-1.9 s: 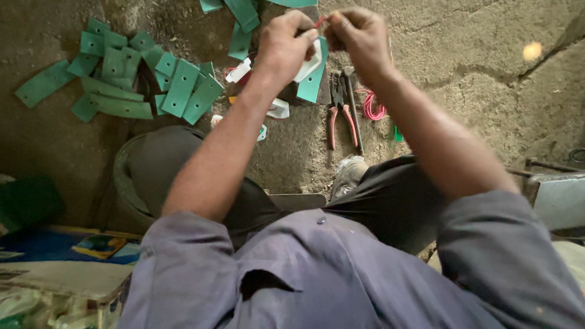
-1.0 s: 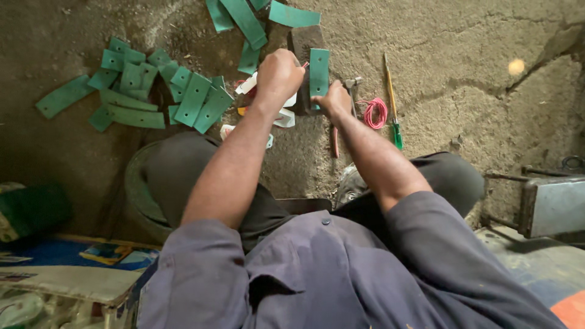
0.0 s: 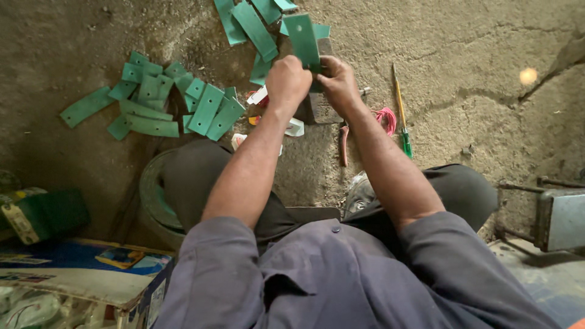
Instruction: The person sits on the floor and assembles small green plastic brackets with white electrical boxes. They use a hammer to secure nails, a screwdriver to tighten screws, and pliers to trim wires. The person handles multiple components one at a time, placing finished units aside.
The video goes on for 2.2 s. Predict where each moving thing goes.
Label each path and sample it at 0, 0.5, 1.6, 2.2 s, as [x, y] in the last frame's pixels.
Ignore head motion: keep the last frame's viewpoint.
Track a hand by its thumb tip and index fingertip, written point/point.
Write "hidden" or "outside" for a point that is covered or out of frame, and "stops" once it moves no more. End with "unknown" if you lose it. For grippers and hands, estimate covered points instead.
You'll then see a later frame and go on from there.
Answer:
white box with green lens and red wire: [302, 90] [307, 73] [342, 37] [327, 34]
green plastic strip with holes: [303, 43] [291, 46] [356, 8] [332, 48]
left hand: [302, 72]/[298, 72] [306, 62]/[306, 59] [363, 63]/[334, 8] [344, 45]/[325, 18]
right hand: [314, 74]/[311, 58] [319, 55]/[315, 48] outside [334, 62]/[341, 2]

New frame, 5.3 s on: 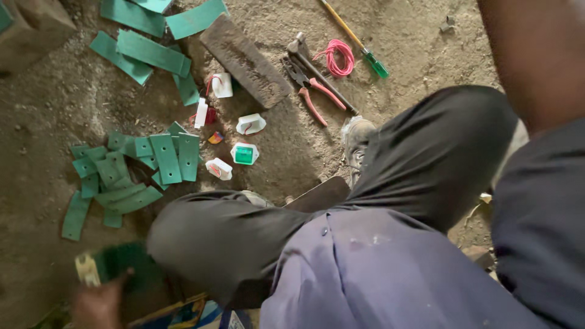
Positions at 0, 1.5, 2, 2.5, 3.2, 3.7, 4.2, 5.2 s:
white box with green lens and red wire: hidden hidden hidden outside [219, 41] [206, 81] [237, 105] [239, 116]
green plastic strip with holes: hidden hidden hidden outside [229, 63] [220, 100] [239, 119] [236, 130]
green container of nails: [119, 268] outside outside [351, 8] [329, 20] [329, 20] [344, 12] [346, 28]
left hand: [130, 269]/[97, 286] [346, 0]/outside [339, 7]/outside [341, 6]/outside [230, 49]/[213, 26] [215, 85]/[201, 67] [247, 110]/[237, 97] [244, 120]/[240, 110]

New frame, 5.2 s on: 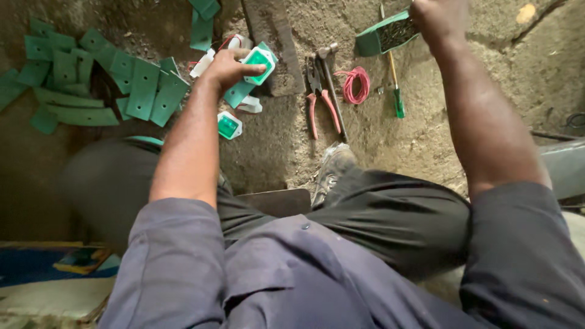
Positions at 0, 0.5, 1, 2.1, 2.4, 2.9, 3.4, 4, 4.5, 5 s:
white box with green lens and red wire: [259, 65] [257, 61] [265, 53] [267, 64] stops
green plastic strip with holes: [249, 77] [250, 73] [258, 64] [259, 76] stops
left hand: [263, 71]/[260, 60] [263, 64]/[257, 49] [270, 55]/[268, 47] [274, 67]/[269, 57] [272, 65]/[266, 54] [273, 69]/[272, 57] stops
right hand: [422, 8]/[423, 2] [296, 104]/[298, 96] [290, 93]/[287, 86] [308, 58]/[311, 53] [294, 58]/[296, 52] [284, 72]/[281, 49] [290, 62]/[290, 54] [280, 52]/[275, 44] [277, 51]/[273, 47] [303, 50]/[301, 40]

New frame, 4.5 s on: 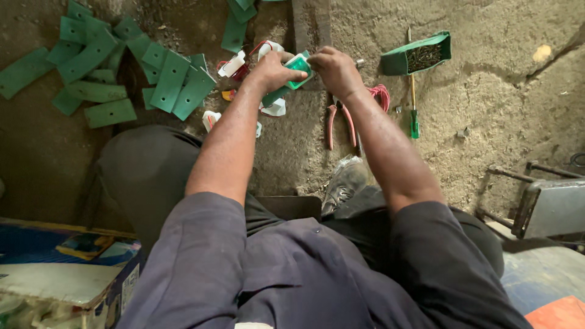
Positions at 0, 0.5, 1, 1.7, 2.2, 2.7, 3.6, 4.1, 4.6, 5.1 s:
white box with green lens and red wire: [298, 71] [300, 73] [303, 75] [305, 71] [305, 73] [304, 72] [303, 71] [307, 73] [330, 60] [335, 62]
green plastic strip with holes: [285, 82] [289, 84] [292, 85] [294, 85] [295, 84] [295, 84] [294, 84] [298, 84] [329, 73] [342, 80]
metal hammer: [358, 119] [358, 119] [358, 109] [347, 107] [344, 103] [348, 90] [359, 126] [366, 133] stops
left hand: [305, 77]/[301, 66] [305, 80]/[302, 69] [308, 80]/[305, 70] [312, 76]/[303, 68] [310, 79]/[304, 71] [310, 75]/[303, 67] [310, 74]/[304, 67] [311, 76]/[304, 67] [332, 70]/[331, 45] [336, 91]/[338, 17]
right hand: [312, 64]/[309, 59] [335, 66]/[334, 57] [353, 103]/[361, 100] [341, 91]/[342, 83] [342, 87]/[345, 76] [344, 84]/[348, 66] [351, 114]/[357, 104] [323, 93]/[335, 90] [318, 86]/[330, 69] [345, 83]/[348, 63]

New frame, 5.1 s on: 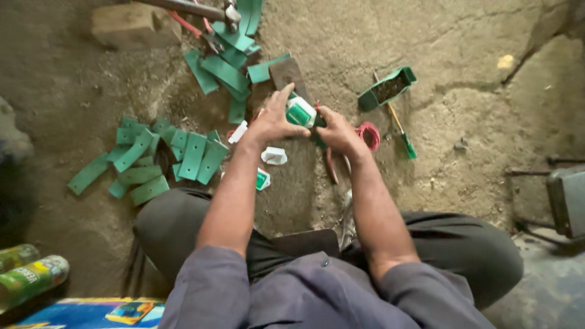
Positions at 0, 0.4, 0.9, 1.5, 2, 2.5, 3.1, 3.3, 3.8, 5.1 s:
white box with green lens and red wire: [300, 112] [298, 108] [295, 114] [302, 121] [295, 117] [294, 119] [296, 119] [301, 121] [286, 128] [280, 130]
green plastic strip with holes: [310, 124] [311, 123] [315, 112] [318, 110] [301, 102] [303, 104] [305, 102] [308, 104] [292, 112] [287, 117]
left hand: [306, 134]/[291, 81] [303, 122]/[291, 91] [308, 113]/[281, 93] [303, 111]/[302, 123] [294, 114]/[293, 112] [293, 112]/[299, 111] [300, 111]/[304, 110] [302, 112]/[308, 112] [291, 128]/[286, 119] [284, 128]/[283, 125]
right hand: [314, 126]/[312, 110] [311, 125]/[308, 113] [334, 103]/[324, 94] [322, 104]/[314, 111] [301, 127]/[296, 127] [280, 149]/[302, 100] [285, 144]/[305, 98] [287, 143]/[304, 101] [320, 117]/[323, 105] [299, 117]/[299, 113]

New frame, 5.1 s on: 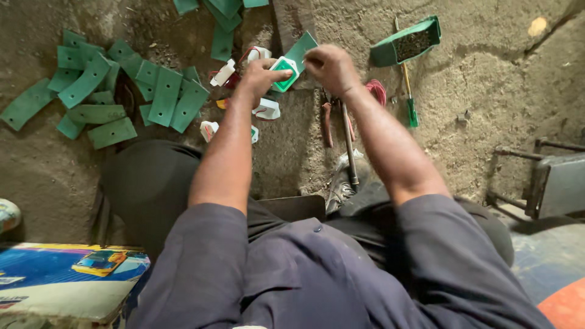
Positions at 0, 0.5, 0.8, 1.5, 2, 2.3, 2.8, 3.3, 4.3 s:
metal hammer: [348, 137] [348, 137] [348, 137] [348, 137] [344, 125] [325, 98] [335, 92] [330, 72] [339, 134]
right hand: [309, 62]/[309, 57] [298, 62]/[296, 55] [294, 63]/[294, 57] [331, 67]/[331, 58] [346, 101]/[343, 103] [317, 67]/[321, 52] [325, 69]/[328, 50] [321, 60]/[328, 36] [331, 117]/[335, 105]

